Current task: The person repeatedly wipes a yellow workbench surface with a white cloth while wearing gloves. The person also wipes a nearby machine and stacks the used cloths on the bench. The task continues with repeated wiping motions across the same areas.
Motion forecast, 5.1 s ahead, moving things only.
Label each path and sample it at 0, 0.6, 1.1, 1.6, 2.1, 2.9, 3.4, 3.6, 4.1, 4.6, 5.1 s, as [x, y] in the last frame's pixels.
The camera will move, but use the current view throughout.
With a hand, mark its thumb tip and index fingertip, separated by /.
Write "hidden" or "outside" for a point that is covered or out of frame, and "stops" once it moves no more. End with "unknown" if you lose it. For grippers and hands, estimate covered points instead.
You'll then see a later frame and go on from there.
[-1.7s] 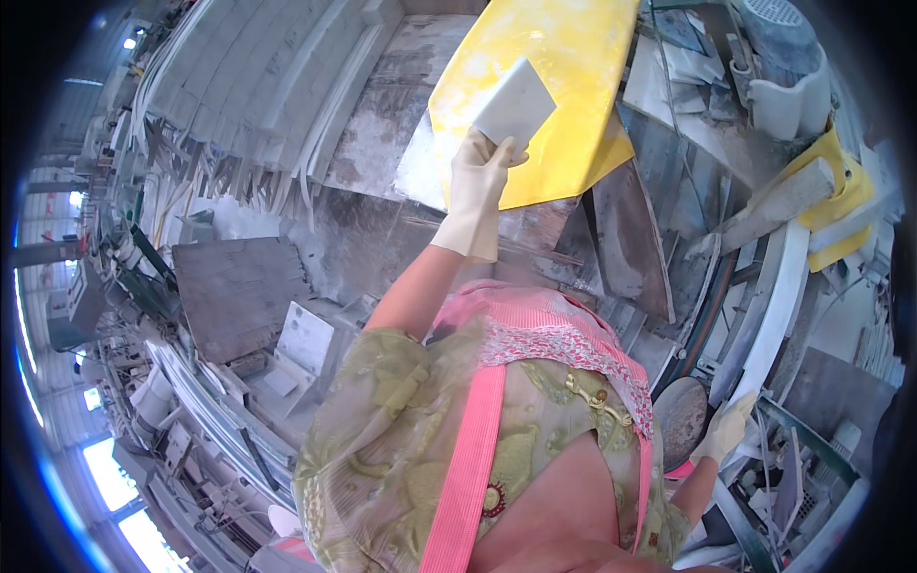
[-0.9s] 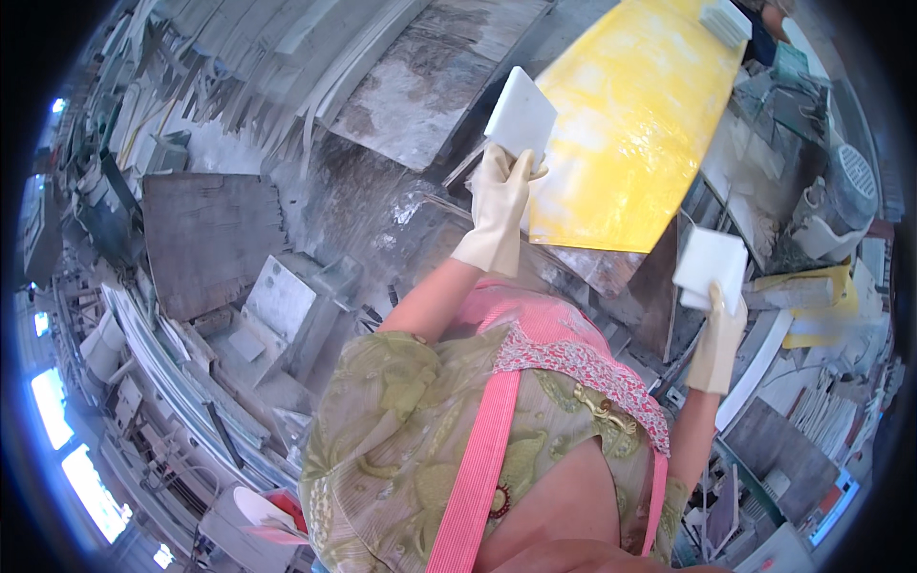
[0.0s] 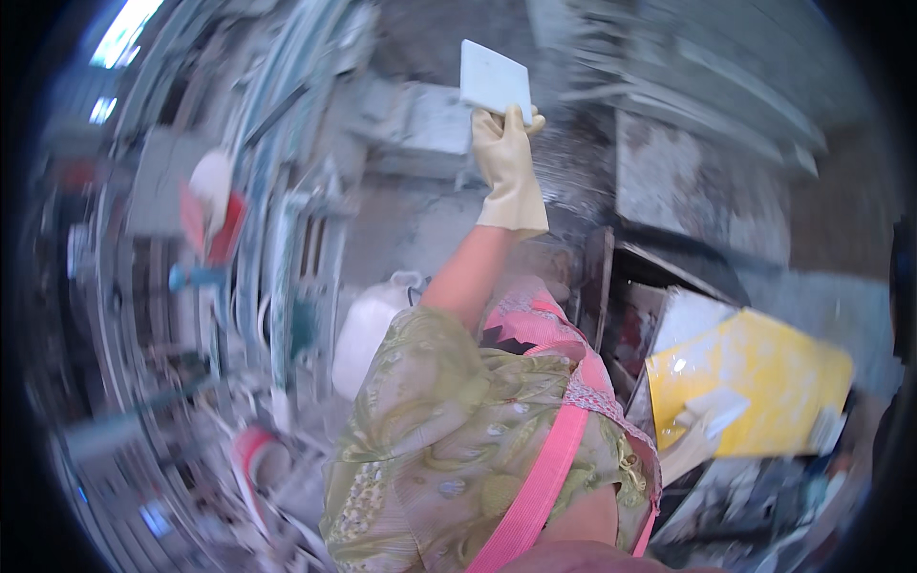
white square stone tile: [496, 83] [293, 189] [688, 249] [731, 362] [723, 387] hidden hidden hidden hidden hidden hidden
stack of white square tiles: [715, 413] [731, 394] [715, 408] [719, 410] [717, 394] [727, 377] [734, 363] [732, 373] [727, 351] [729, 337] [722, 372]
small bunch of white square tiles: hidden hidden hidden hidden hidden hidden hidden hidden [494, 561] [500, 565] [523, 566]
left hand: [513, 105]/[507, 97] [311, 186]/[309, 181] [665, 258]/[666, 248] [734, 363]/[725, 353] [734, 394]/[721, 373] [718, 393]/[725, 357] [725, 390]/[716, 358] [730, 383]/[726, 351] [739, 366]/[733, 334] [743, 351]/[737, 324] [731, 392]/[725, 360]
right hand: [716, 406]/[712, 408] [729, 374]/[724, 376] [710, 394]/[710, 391] [725, 411]/[718, 408] [688, 371]/[720, 390] [685, 361]/[736, 387] [695, 336]/[736, 356] [688, 369]/[732, 394] [476, 547]/[487, 570] [487, 553]/[501, 572] [510, 554]/[522, 570]

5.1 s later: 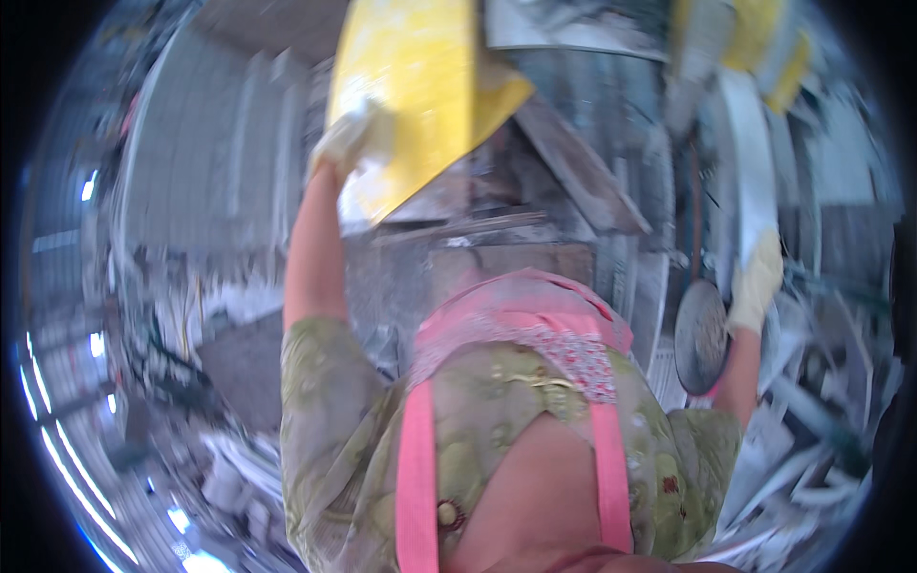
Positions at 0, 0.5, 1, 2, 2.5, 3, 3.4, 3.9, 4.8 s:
stack of white square tiles: [371, 132] [374, 127] [386, 123] [369, 133] [362, 136] [380, 130] [382, 125] [387, 123] [358, 147]
small bunch of white square tiles: [757, 236] [585, 136] [395, 138] hidden hidden hidden hidden hidden hidden
small bunch of white square tiles: hidden hidden [717, 192] [763, 225] [763, 168] [694, 118] [378, 113] hidden hidden
left hand: [374, 115]/[370, 129] [376, 111]/[378, 134] [396, 110]/[386, 131] [359, 113]/[361, 129] [352, 119]/[349, 137] [383, 116]/[376, 135] [385, 114]/[382, 138] [405, 122]/[374, 118] [358, 140]/[321, 137]
right hand: [746, 259]/[765, 235] [610, 138]/[600, 135] [374, 154]/[394, 120] [739, 228]/[764, 204] [741, 187]/[756, 151] [696, 111]/[694, 121] [396, 110]/[416, 99] [483, 134]/[489, 111] [710, 96]/[733, 87]

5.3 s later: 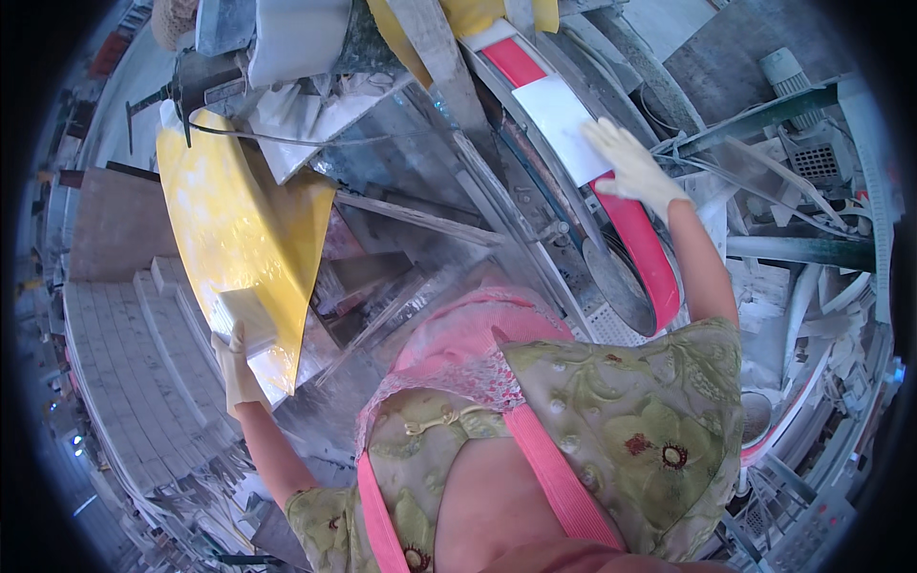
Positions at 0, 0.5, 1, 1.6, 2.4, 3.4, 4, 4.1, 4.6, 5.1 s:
stack of white square tiles: [244, 321] [241, 319] [243, 319] [240, 315] [239, 314] [246, 315] [246, 317] [243, 320] [222, 345] [221, 344]
small bunch of white square tiles: [566, 129] [560, 117] [536, 102] [322, 220] [229, 319] hidden hidden hidden hidden hidden
left hand: [238, 318]/[217, 323] [238, 316]/[221, 318] [242, 319]/[223, 319] [243, 300]/[244, 299] [234, 319]/[235, 319] [256, 320]/[237, 329] [256, 312]/[237, 326] [250, 311]/[234, 323] [219, 344]/[241, 327] [214, 344]/[235, 323]
right hand: [602, 164]/[584, 122] [587, 139]/[580, 110] [555, 117]/[536, 74] [372, 162]/[377, 153] [282, 315]/[250, 255] [275, 319]/[242, 277] [280, 318]/[244, 276] [276, 319]/[246, 275] [276, 287]/[264, 262] [278, 290]/[267, 262]

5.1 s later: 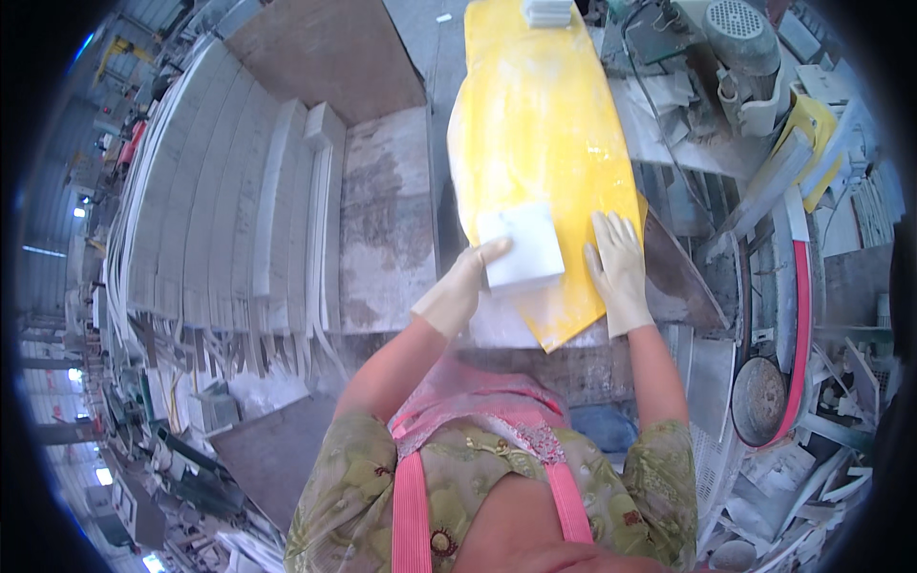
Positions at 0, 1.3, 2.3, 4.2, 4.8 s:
stack of white square tiles: [520, 246] outside outside outside outside
left hand: [509, 239]/[522, 238] outside outside outside [573, 1]/outside
right hand: [592, 246]/[600, 215] [508, 141]/[523, 121] stops

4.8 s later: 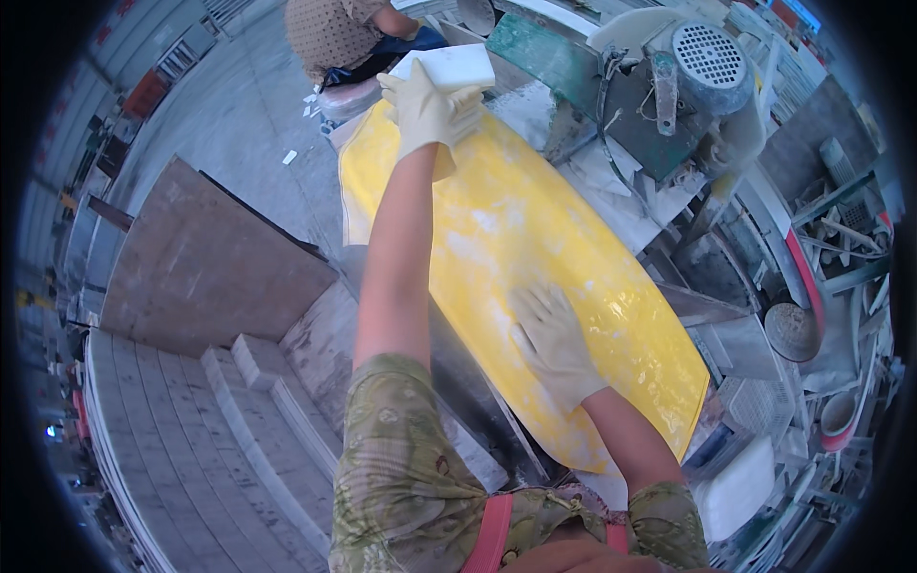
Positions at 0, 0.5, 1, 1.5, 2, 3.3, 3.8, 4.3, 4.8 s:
white square stone tile: hidden hidden hidden hidden hidden [819, 269] [789, 239] [803, 253] [728, 508]
left hand: [476, 93]/[419, 60] [454, 101]/[421, 54] [465, 83]/[420, 65] [443, 83]/[407, 65] [446, 110]/[425, 79] [652, 397]/[666, 393] [755, 330]/[755, 333] [780, 274]/[758, 262] [672, 511]/[667, 467]
right hand: [519, 328]/[517, 297] [519, 326]/[518, 296] [519, 329]/[517, 296] [521, 330]/[519, 299] [510, 324]/[510, 294] [792, 305]/[777, 306] [775, 252]/[774, 224] [785, 254]/[773, 239] [709, 475]/[705, 488]

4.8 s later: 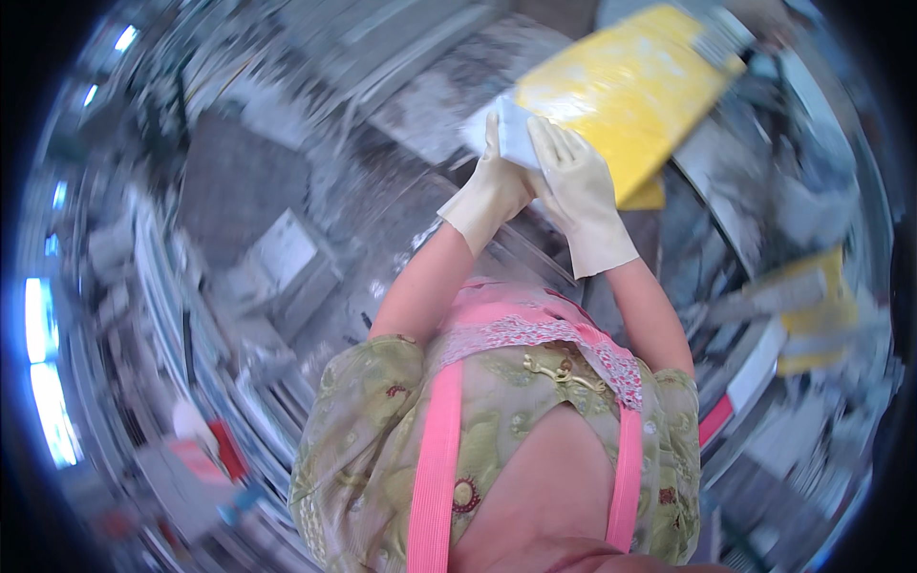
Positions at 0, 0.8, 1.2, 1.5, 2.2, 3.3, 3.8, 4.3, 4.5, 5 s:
white square stone tile: [517, 133] [248, 313] [217, 297] [287, 245] [258, 251] [191, 366] [193, 351] [310, 172] [511, 134] [662, 317]
left hand: [505, 109]/[548, 112] [240, 313]/[257, 274] [255, 264]/[232, 252] [311, 208]/[295, 206] [248, 247]/[258, 219] [189, 371]/[184, 351] [191, 356]/[187, 338] [328, 141]/[339, 143] [503, 105]/[517, 101] [704, 121]/[708, 123]
right hand: [535, 164]/[537, 121] [281, 285]/[289, 269] [269, 269]/[261, 258] [262, 229]/[259, 223] [262, 158]/[260, 150] [429, 151]/[426, 151] [437, 153]/[434, 154] [441, 124]/[434, 145] [511, 118]/[498, 129] [682, 329]/[666, 317]

